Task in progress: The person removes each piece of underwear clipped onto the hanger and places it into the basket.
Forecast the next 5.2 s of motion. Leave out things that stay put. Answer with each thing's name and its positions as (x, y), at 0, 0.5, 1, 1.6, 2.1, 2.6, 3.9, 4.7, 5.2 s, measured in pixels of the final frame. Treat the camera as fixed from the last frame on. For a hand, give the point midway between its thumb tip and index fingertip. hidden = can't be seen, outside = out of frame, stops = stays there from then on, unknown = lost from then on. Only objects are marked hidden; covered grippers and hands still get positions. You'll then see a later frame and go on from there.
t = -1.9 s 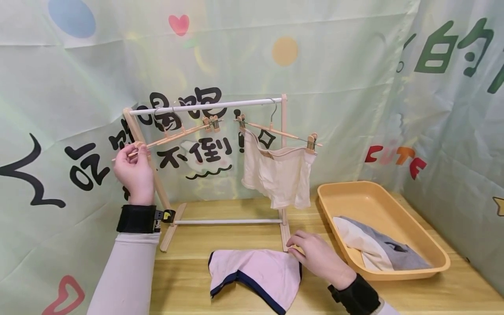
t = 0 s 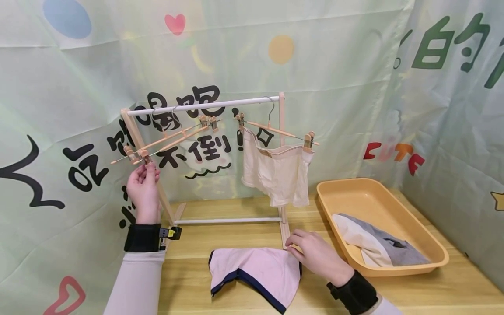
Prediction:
left hand: (153, 162) (159, 174) (168, 191) (187, 200) (212, 208) (222, 212) (224, 213) (231, 216) (231, 217)
right hand: (291, 250) (291, 250) (291, 250) (291, 250) (291, 250) (291, 250) (268, 263) (253, 278) (253, 280)

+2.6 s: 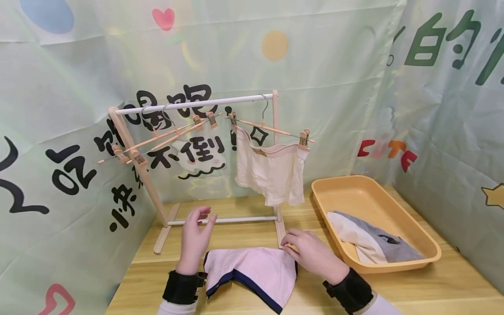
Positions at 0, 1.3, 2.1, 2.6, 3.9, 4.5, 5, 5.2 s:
pink underwear with navy trim: (252, 270) (252, 270) (249, 272) (248, 274) (254, 271) (273, 241) (307, 218) (320, 214)
left hand: (216, 213) (218, 214) (225, 217) (226, 217) (229, 218) stops
right hand: (287, 249) (263, 263) (249, 279) (248, 281) (258, 268) (279, 234) (317, 212) (329, 207)

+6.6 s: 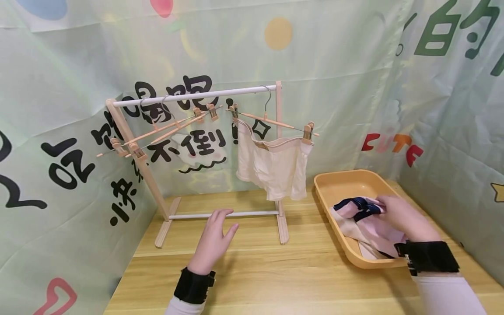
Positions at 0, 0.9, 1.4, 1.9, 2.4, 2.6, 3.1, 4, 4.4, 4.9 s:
pink underwear with navy trim: (369, 221) (370, 229) (371, 230) (378, 231) stops
left hand: (239, 218) (239, 219) (239, 219) (239, 219) (240, 219) (240, 219) (241, 220) (243, 222) (245, 224) (252, 228)
right hand: (381, 213) (382, 226) (382, 218) (375, 211) (368, 203) (364, 200) (348, 201) (310, 212) (305, 217) (299, 227)

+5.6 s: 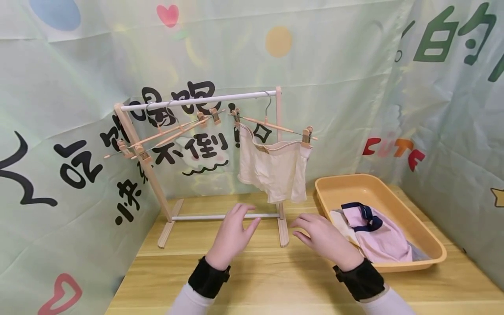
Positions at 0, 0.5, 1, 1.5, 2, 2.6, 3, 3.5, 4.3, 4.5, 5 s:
wooden clip hanger: (269, 125) (269, 125) (269, 125) (269, 125) (268, 125) (264, 126) (259, 126) (250, 127) (237, 131) (233, 132) (226, 131)
cream underwear: (272, 168) (272, 168) (272, 168) (272, 168) (262, 164) (258, 165) (253, 166) (243, 169) (247, 192) (242, 190) (233, 178)
left hand: (262, 214) (281, 169) (307, 139) (318, 134) (319, 132) (313, 139) (302, 143) (281, 142) (247, 144) (241, 145) (225, 146)

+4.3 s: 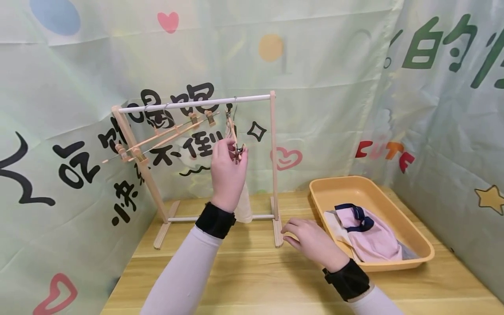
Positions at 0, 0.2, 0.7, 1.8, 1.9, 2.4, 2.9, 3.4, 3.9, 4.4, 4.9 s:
wooden clip hanger: (234, 133) (230, 133) (223, 133) (207, 132) (206, 132) (204, 130) (210, 141) (212, 150) (219, 166) (227, 178) (233, 182)
cream underwear: (243, 191) (238, 189) (228, 177) (216, 174) (215, 173) (214, 172) (217, 184) (220, 192) (225, 205) (229, 217) (231, 219)
left hand: (244, 145) (238, 146) (222, 147) (193, 144) (192, 144) (186, 146) (186, 161) (186, 176) (190, 189) (197, 199) (201, 201)

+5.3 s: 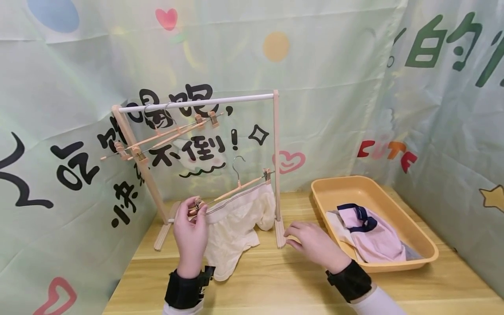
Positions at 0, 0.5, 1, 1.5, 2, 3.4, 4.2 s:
wooden clip hanger: (239, 188) (240, 197) (251, 209) (258, 213) (260, 210) (259, 212) (259, 216)
cream underwear: (236, 225) (234, 233) (240, 241) (247, 242) (254, 240) (258, 243) (263, 247)
left hand: (205, 203) (205, 207) (214, 210) (218, 211) (216, 208) (219, 211) (223, 213)
right hand: (290, 241) (290, 241) (296, 227) (307, 212) (308, 204) (307, 207) (305, 209)

